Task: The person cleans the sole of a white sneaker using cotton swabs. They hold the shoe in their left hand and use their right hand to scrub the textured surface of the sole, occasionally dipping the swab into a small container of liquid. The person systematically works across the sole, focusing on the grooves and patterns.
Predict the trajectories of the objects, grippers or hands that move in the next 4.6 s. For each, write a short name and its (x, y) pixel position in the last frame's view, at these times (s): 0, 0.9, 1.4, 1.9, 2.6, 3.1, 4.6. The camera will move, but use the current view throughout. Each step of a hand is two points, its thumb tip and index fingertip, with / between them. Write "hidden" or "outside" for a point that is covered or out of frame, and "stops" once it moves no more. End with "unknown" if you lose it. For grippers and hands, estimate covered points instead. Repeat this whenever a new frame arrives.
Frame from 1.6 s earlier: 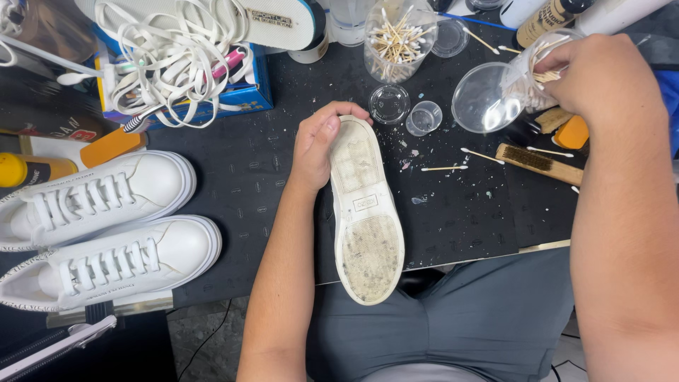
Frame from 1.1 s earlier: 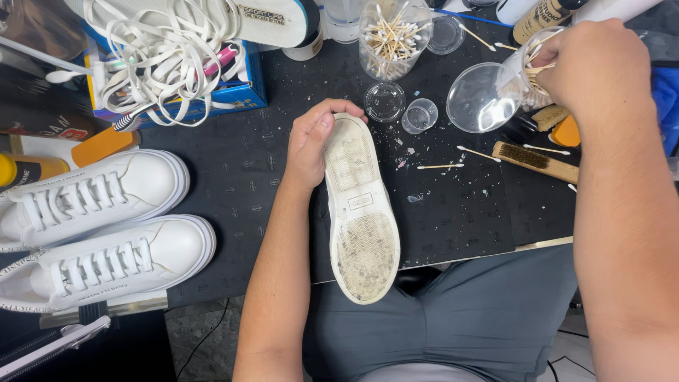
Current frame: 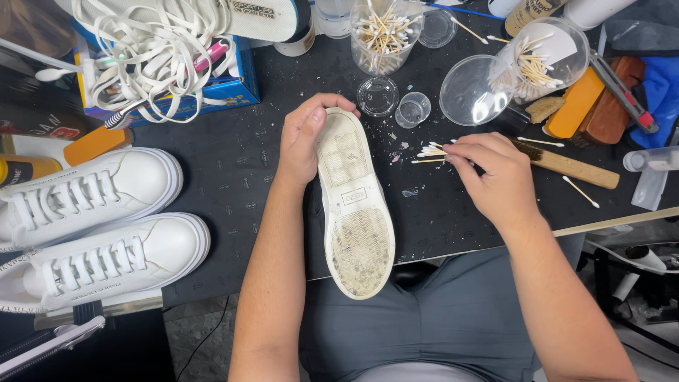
wooden cotton swab: hidden (442, 115) (423, 106) (398, 159) (387, 174) (392, 193) (390, 194)
wooden cotton swab: hidden (458, 87) (449, 84) (439, 82) stops
right hand: (448, 157)/(449, 145) (453, 115)/(449, 110) (429, 106)/(424, 103) (421, 156)/(409, 149) (390, 181)/(389, 173) (392, 197)/(391, 189) (391, 200)/(390, 194)

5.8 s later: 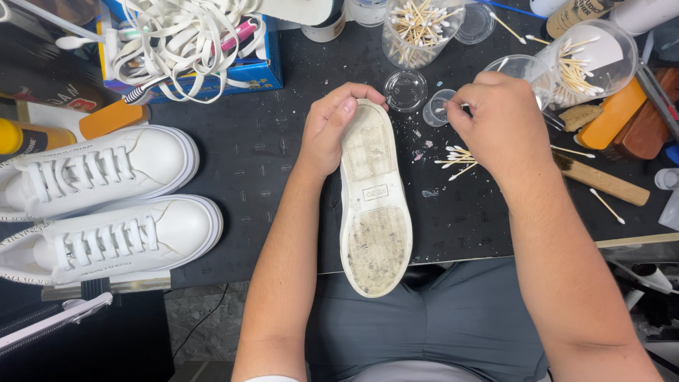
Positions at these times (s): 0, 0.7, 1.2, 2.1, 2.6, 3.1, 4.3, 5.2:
wooden cotton swab: (460, 105) (405, 198) (404, 196) (403, 204) (404, 200) (406, 196) (452, 120) (397, 197)
right hand: (449, 104)/(455, 105) (408, 201)/(406, 191) (406, 201)/(405, 191) (408, 208)/(408, 201) (410, 204)/(409, 195) (407, 204)/(407, 194) (458, 124)/(457, 115) (400, 202)/(398, 193)

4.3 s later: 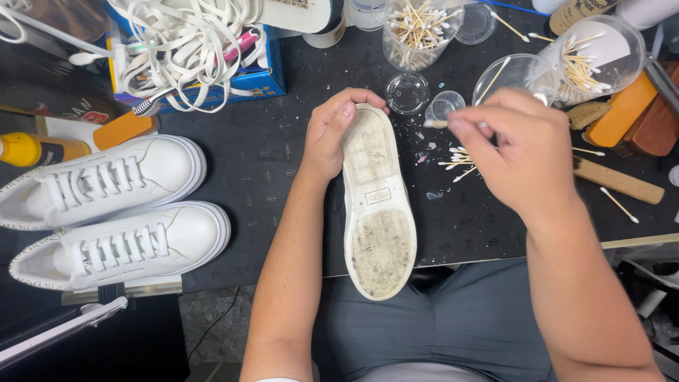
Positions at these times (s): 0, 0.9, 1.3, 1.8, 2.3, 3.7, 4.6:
wooden cotton swab: (454, 124) (400, 201) (397, 200) (403, 201) (418, 202) (393, 211) (466, 134)
right hand: (460, 128)/(459, 119) (403, 206)/(400, 197) (402, 204)/(400, 196) (406, 203)/(405, 195) (419, 204)/(417, 196) (401, 216)/(393, 207) (470, 131)/(472, 129)

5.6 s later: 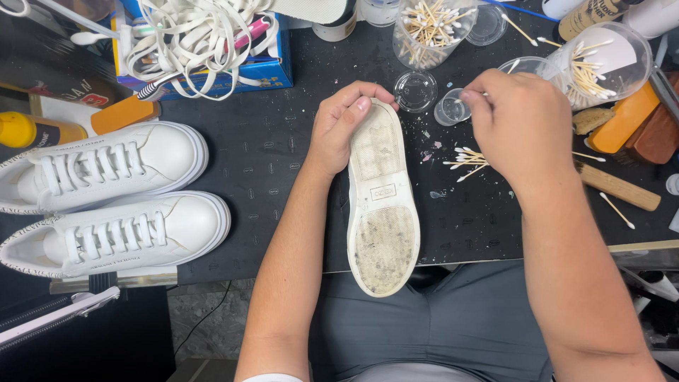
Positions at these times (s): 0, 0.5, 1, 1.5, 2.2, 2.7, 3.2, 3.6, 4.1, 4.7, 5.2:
white sneaker with dirty sole: (382, 196) (367, 195) (363, 196) (364, 196) (363, 195) (362, 195) (362, 194) (363, 195) (363, 195) (373, 196) (370, 196)
wooden cotton swab: (470, 99) (438, 178) (388, 178) (380, 174) (376, 178) (373, 195) (369, 198) (371, 198) (370, 200) (472, 107) (464, 118)
left hand: (367, 100)/(390, 99) (308, 120)/(318, 109) (273, 176)/(277, 163) (289, 174)/(293, 149) (290, 175)/(302, 153) (288, 173)/(301, 153) stops
right hand: (466, 94)/(475, 95) (459, 181)/(446, 171) (398, 181)/(397, 174) (385, 179)/(377, 169) (385, 186)/(377, 178) (379, 202)/(365, 194) (375, 203)/(360, 195) (376, 202)/(362, 196) (375, 208)/(361, 201) (474, 104)/(473, 102) (462, 120)/(457, 111)

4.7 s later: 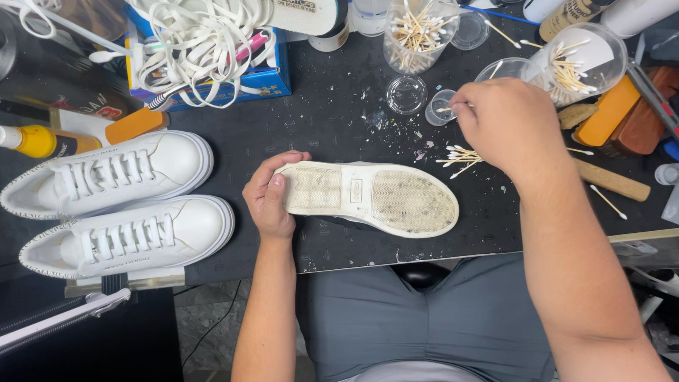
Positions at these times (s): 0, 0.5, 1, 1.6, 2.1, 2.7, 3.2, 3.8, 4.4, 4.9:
wooden cotton swab: (458, 107) (448, 117) (367, 189) (362, 200) (367, 182) (363, 179) (366, 168) (364, 195) (440, 139) (465, 90)
right hand: (459, 104)/(459, 103) (447, 119)/(442, 111) (370, 192)/(362, 187) (363, 201)/(354, 195) (368, 191)/(360, 184) (363, 188)/(357, 180) (365, 173)/(362, 169) (363, 198)/(355, 193) (457, 144)/(433, 131) (460, 94)/(470, 86)

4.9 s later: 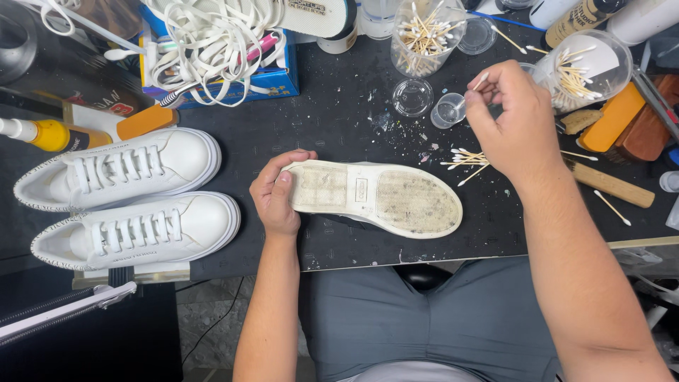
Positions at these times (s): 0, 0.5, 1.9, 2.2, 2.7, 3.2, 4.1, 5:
white sneaker with dirty sole: (370, 195) (370, 195) (363, 193) (363, 193) (363, 193) (362, 193) (371, 201) (329, 166)
wooden cotton swab: (471, 92) (461, 104) (386, 210) (385, 206) (372, 211) (385, 193) (468, 111) (525, 217)
wooden cotton swab: (474, 174) (474, 174) (474, 174) (474, 174) (474, 174) (474, 174) (474, 174) (397, 186)
left hand: (287, 172)/(303, 156) (290, 172)/(306, 157) (286, 173)/(301, 156) (286, 173)/(302, 156) (285, 171)/(302, 156) (286, 172)/(301, 155) (402, 223)/(390, 169) (329, 127)/(328, 106)
right hand: (467, 96)/(477, 89) (457, 111)/(459, 106) (390, 214)/(380, 209) (390, 209)/(382, 202) (377, 217)/(367, 210) (392, 199)/(388, 192) (458, 111)/(462, 110) (399, 187)/(393, 182)

